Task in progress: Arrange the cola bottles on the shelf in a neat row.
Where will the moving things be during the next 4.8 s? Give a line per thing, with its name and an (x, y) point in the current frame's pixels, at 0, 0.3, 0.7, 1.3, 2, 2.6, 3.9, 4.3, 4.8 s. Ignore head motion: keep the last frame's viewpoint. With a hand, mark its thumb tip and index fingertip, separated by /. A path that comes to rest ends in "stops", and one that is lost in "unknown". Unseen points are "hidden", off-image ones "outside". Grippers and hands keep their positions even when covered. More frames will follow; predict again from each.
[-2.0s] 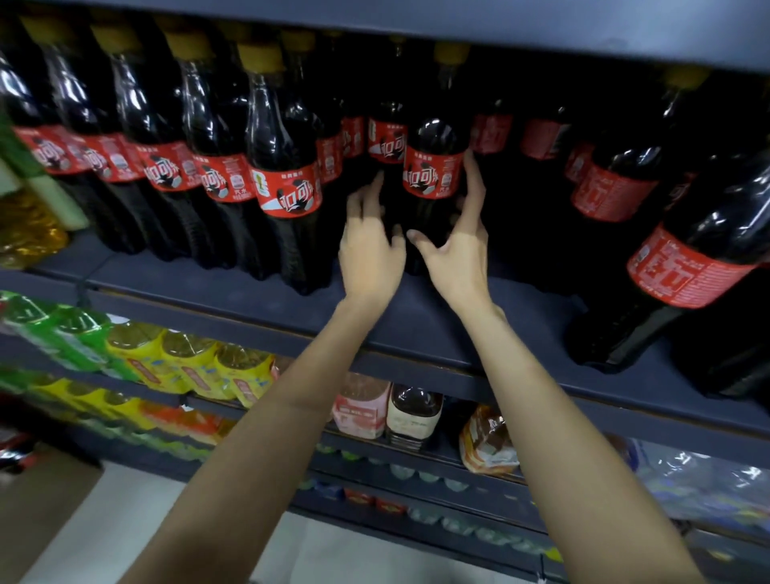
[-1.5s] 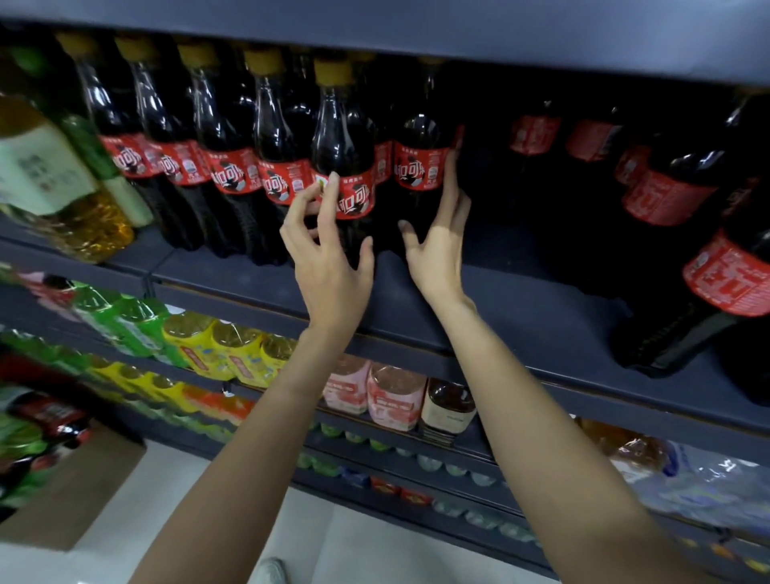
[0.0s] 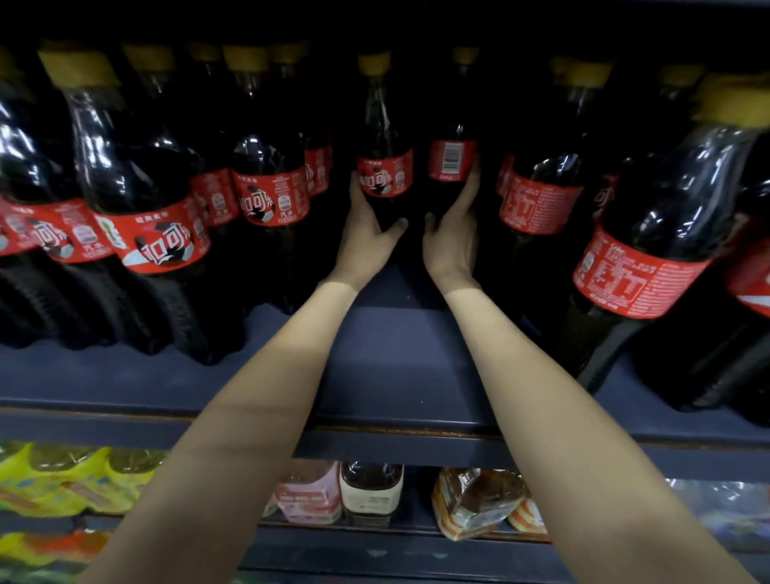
cola bottle with yellow cap: (385, 175) (375, 158) (377, 156) (362, 152) (362, 149) (362, 149) hidden hidden hidden
cola bottle with yellow cap: (451, 161) (443, 164) (436, 162) (415, 156) stops
cola bottle with yellow cap: (538, 205) (538, 205) (538, 205) (538, 205) (538, 205) (537, 203) (372, 195) (386, 211) (359, 180)
cola bottle with yellow cap: (638, 276) (638, 276) (638, 276) (638, 276) (638, 276) (633, 274) (282, 248) (286, 245) (269, 239)
left hand: (402, 221)/(356, 170) (391, 201)/(335, 154) (386, 224)/(348, 155) (382, 233)/(358, 168) (395, 253)/(371, 200) (571, 240)/(497, 197) (330, 300)/(237, 222) (321, 328)/(238, 243) (324, 299)/(210, 248)
right hand: (434, 215)/(481, 166) (414, 215)/(479, 165) (411, 210)/(472, 160) (392, 214)/(444, 170) (410, 231)/(446, 185) (568, 314)/(698, 276) (364, 257)/(400, 177) (339, 265)/(420, 190) (343, 230)/(388, 169)

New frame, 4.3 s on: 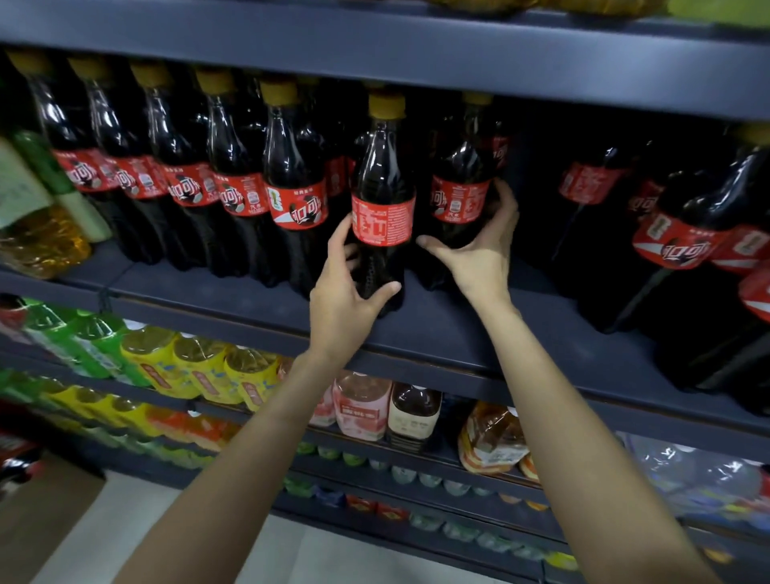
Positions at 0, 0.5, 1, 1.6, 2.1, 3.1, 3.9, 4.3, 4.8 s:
cola bottle with yellow cap: (458, 200) (438, 171) (439, 166) (439, 166) (436, 165) (436, 165) (436, 165) hidden hidden
cola bottle with yellow cap: (383, 220) (369, 214) (369, 210) (362, 208) stops
cola bottle with yellow cap: (590, 182) (590, 182) (590, 182) (590, 182) (590, 182) (535, 194) (491, 173) stops
cola bottle with yellow cap: (677, 241) (677, 241) (677, 241) (677, 241) (677, 241) (661, 245) (598, 228) (442, 201) (441, 188)
left hand: (398, 285)/(348, 215) (401, 263)/(329, 217) (380, 272)/(335, 222) (381, 269)/(333, 229) (503, 295)/(521, 272) (534, 234)/(486, 192) (503, 231)/(463, 191) (377, 270)/(323, 223) (399, 286)/(375, 245)
right hand: (416, 239)/(488, 184) (419, 210)/(462, 162) (430, 205)/(469, 159) (426, 228)/(460, 178) (545, 287)/(538, 268) (605, 272)/(690, 241) (543, 265)/(616, 201) (408, 244)/(460, 182) (410, 251)/(456, 186)

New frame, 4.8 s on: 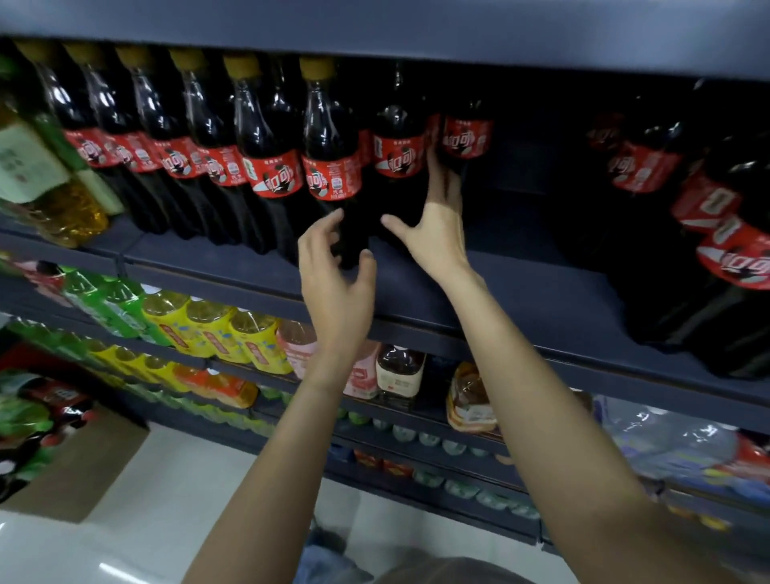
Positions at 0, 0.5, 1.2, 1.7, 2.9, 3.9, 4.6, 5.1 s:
cola bottle with yellow cap: (736, 255) (736, 255) (717, 260) (419, 202) (384, 183) stops
cola bottle with yellow cap: outside outside outside (543, 200) (454, 159) (460, 160) stops
cola bottle with yellow cap: (706, 201) (706, 201) (706, 201) (706, 201) (706, 201) (725, 208) (633, 187) (596, 156)
cola bottle with yellow cap: (644, 166) (644, 166) (644, 166) (644, 166) (644, 166) (634, 165) (531, 147) (524, 121)
left hand: (364, 249)/(341, 210) (622, 254)/(620, 222) (734, 307)/(674, 219) (448, 229)/(387, 181) (406, 209)/(348, 171) (632, 214)/(600, 150) (541, 178)/(500, 130) (527, 157)/(501, 111)
right hand: (384, 218)/(430, 152) outside (756, 305)/outside (514, 241)/(583, 165) (447, 201)/(488, 135) (653, 239)/(747, 229) (585, 211)/(678, 174) (556, 184)/(635, 139)

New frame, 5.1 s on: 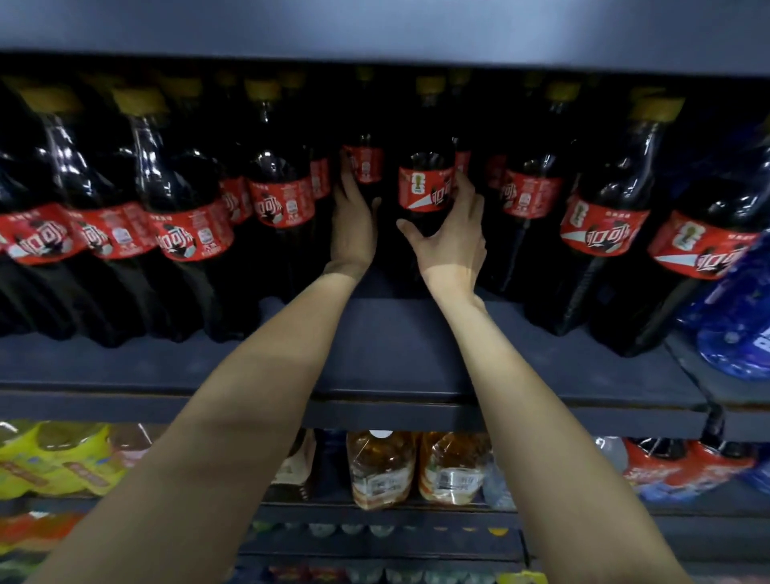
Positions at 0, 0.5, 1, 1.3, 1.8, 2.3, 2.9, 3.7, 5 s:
cola bottle with yellow cap: (425, 188) (431, 191) (395, 187) (354, 180) (354, 179) (356, 180) (367, 171) (367, 171) hidden
cola bottle with yellow cap: (600, 226) (600, 226) (600, 226) (600, 226) (600, 226) (600, 226) (600, 226) (449, 199) (339, 203)
cola bottle with yellow cap: (529, 194) (529, 194) (529, 194) (529, 194) (529, 194) (529, 194) (527, 195) (327, 221) (261, 235)
left hand: (374, 198)/(339, 156) (360, 217)/(342, 164) (362, 245)/(353, 187) (314, 263)/(328, 220) (309, 259)/(299, 199) (307, 263)/(302, 207) (520, 240)/(488, 175) (354, 269)/(270, 194) (381, 274)/(366, 236)
right hand: (399, 219)/(457, 171) (411, 235)/(465, 175) (371, 230)/(413, 194) (333, 219)/(376, 189) (337, 227)/(378, 184) (333, 235)/(377, 187) (587, 270)/(647, 237) (422, 256)/(491, 171) (384, 268)/(386, 225)

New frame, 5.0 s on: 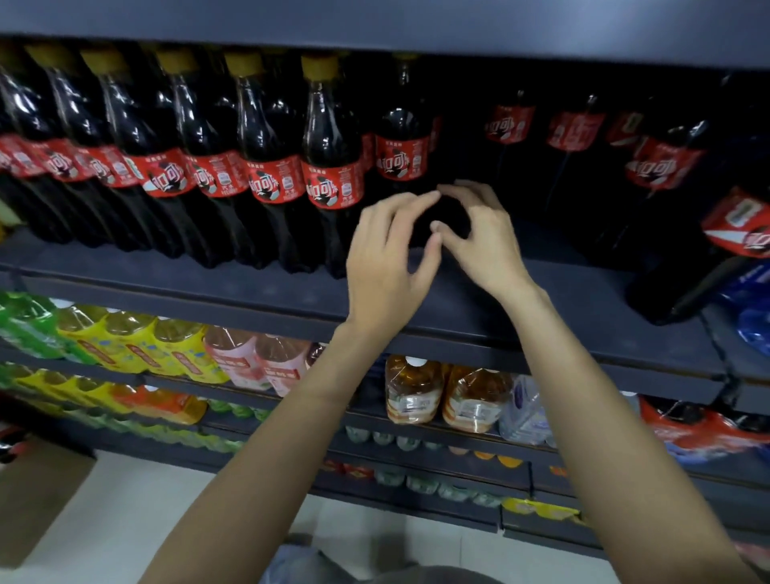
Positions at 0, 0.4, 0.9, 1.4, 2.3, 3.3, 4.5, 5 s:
cola bottle with yellow cap: (738, 223) (738, 223) (738, 223) (738, 223) (738, 223) (679, 219) (465, 139) (466, 138)
cola bottle with yellow cap: (509, 124) (509, 124) (507, 123) (476, 116) (469, 116) (493, 112) hidden hidden
cola bottle with yellow cap: (574, 130) (574, 130) (572, 124) (528, 124) stops
cola bottle with yellow cap: (661, 163) (661, 163) (661, 163) (661, 163) (661, 163) (562, 212) (397, 191) (394, 191)
left hand: (432, 227)/(423, 192) (498, 198)/(485, 148) (507, 177)/(475, 122) (477, 175)/(463, 126) (481, 193)/(483, 139) (577, 249)/(534, 173) (421, 219)/(373, 156) (415, 232)/(374, 160)
right hand: (435, 221)/(441, 181) (542, 187)/(589, 144) (528, 168)/(599, 104) (500, 170)/(573, 104) (501, 167)/(543, 118) (631, 249)/(728, 202) (450, 186)/(498, 127) (518, 165)/(542, 138)

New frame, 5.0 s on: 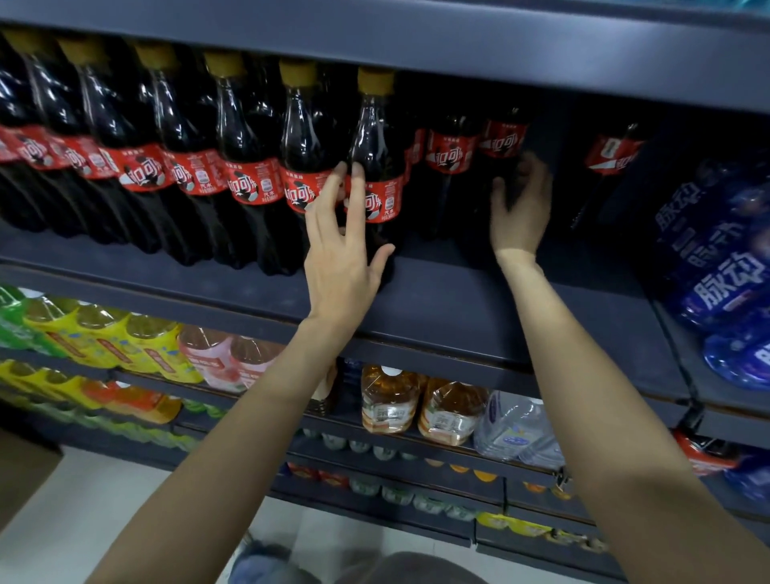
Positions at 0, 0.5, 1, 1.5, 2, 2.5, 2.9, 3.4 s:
cola bottle with yellow cap: (503, 140) (508, 149) (439, 174) (436, 176) (436, 176) (436, 176) hidden hidden
cola bottle with yellow cap: (614, 154) (614, 154) (614, 154) (612, 156) (598, 171) (458, 215) (442, 214) (437, 213)
left hand: (393, 241)/(353, 167) (392, 241)/(353, 170) (386, 238)/(362, 177) (451, 265)/(458, 199) (452, 265)/(471, 225) (385, 234)/(340, 177) (379, 242)/(348, 168) (368, 239)/(348, 164)
right hand: (499, 181)/(524, 156) (485, 194)/(542, 147) (417, 223)/(473, 160) (594, 205)/(618, 193) (545, 216)/(612, 187) (410, 249)/(491, 210) (398, 258)/(471, 215) (405, 258)/(464, 205)

